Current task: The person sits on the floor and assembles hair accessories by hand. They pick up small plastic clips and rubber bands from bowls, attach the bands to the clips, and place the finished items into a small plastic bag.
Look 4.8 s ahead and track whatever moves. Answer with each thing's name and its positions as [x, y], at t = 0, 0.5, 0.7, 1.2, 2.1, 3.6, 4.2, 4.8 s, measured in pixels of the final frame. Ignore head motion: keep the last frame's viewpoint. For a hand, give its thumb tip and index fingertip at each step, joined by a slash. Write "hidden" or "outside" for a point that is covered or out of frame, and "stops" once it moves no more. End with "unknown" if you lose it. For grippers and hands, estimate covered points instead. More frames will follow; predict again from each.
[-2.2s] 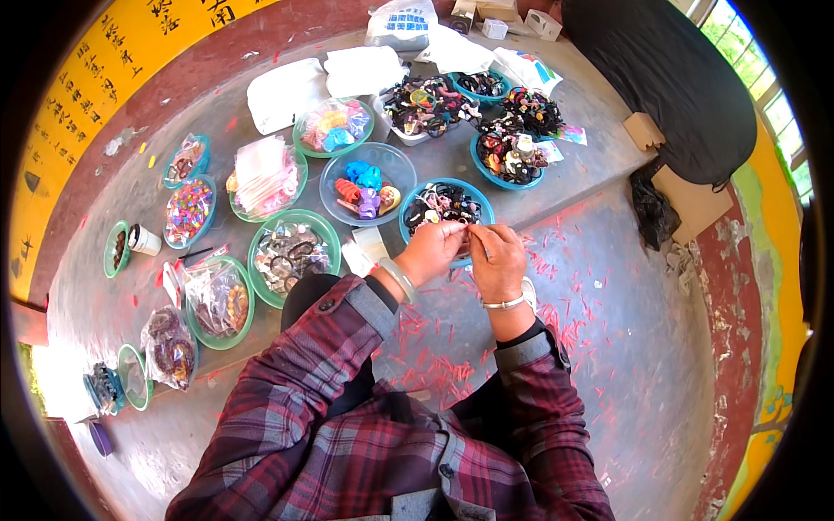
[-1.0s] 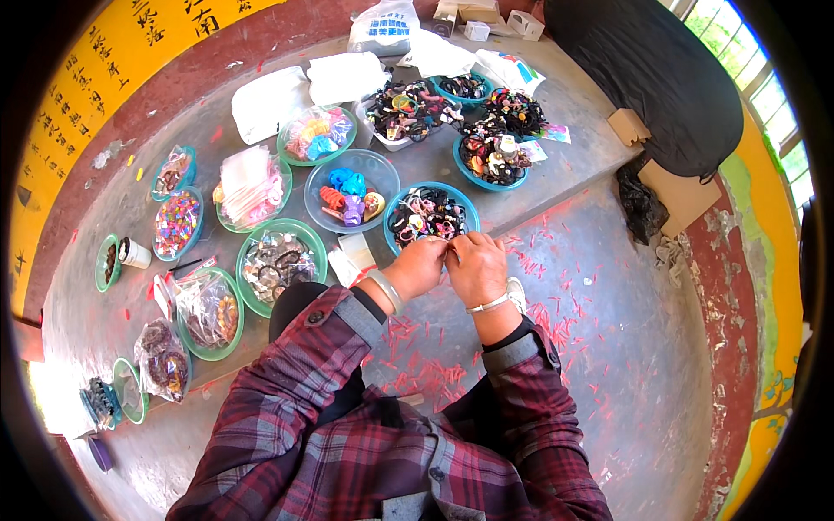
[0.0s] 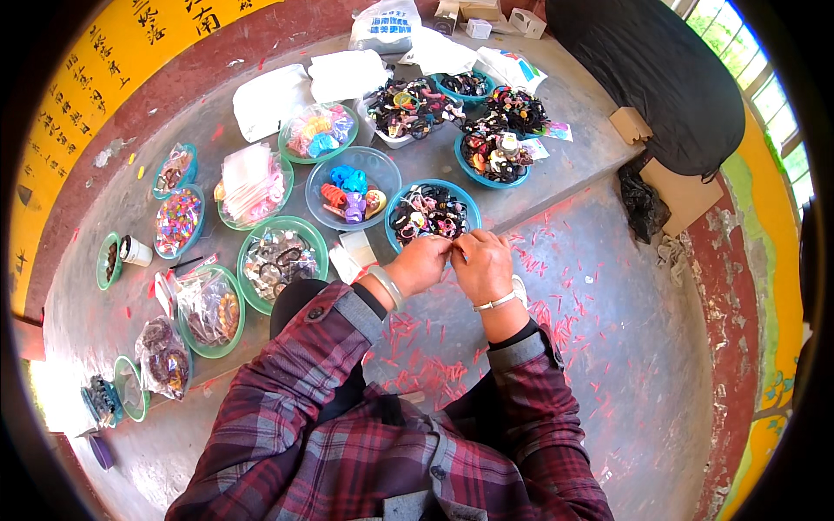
bunch of dark hair ties: [450, 253] [449, 252] [449, 253] [455, 243] [452, 243] [455, 244] [429, 228] [439, 233]
small red binding strip: hidden hidden hidden [457, 235] [453, 234] [464, 236] [541, 220] hidden
left hand: [450, 252]/[457, 250] [449, 252]/[455, 251] [451, 253]/[457, 251] [449, 238]/[459, 241] [451, 240]/[452, 239] [450, 237]/[459, 240] [420, 211]/[431, 211] [431, 216]/[441, 217]
right hand: [459, 250]/[462, 249] [459, 249]/[463, 251] [459, 247]/[463, 250] [469, 238]/[465, 230] [463, 240]/[461, 232] [474, 235]/[472, 234] [544, 227]/[542, 222] [601, 337]/[599, 332]

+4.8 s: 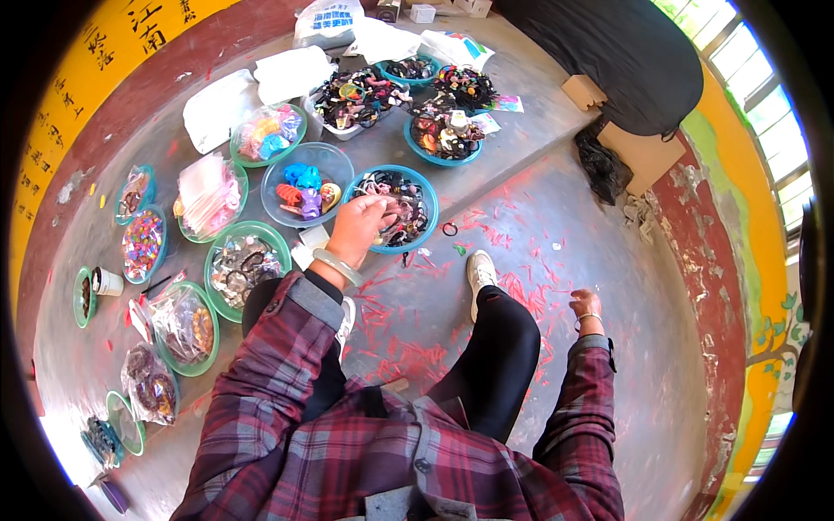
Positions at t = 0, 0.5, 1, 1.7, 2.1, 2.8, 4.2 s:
bunch of dark hair ties: [392, 216] [397, 218] [402, 223] [418, 237] stops
left hand: [382, 200]/[393, 201] [385, 204]/[396, 205] [392, 202]/[408, 205] [412, 218]/[419, 214] [411, 220]/[418, 220] [404, 218]/[418, 219] [410, 215]/[420, 218]
right hand: [574, 300]/[572, 295] [594, 314]/[591, 308] [457, 222]/[455, 208] [435, 225]/[435, 222] [431, 228]/[429, 222] [438, 231]/[432, 222] [436, 223]/[435, 223]

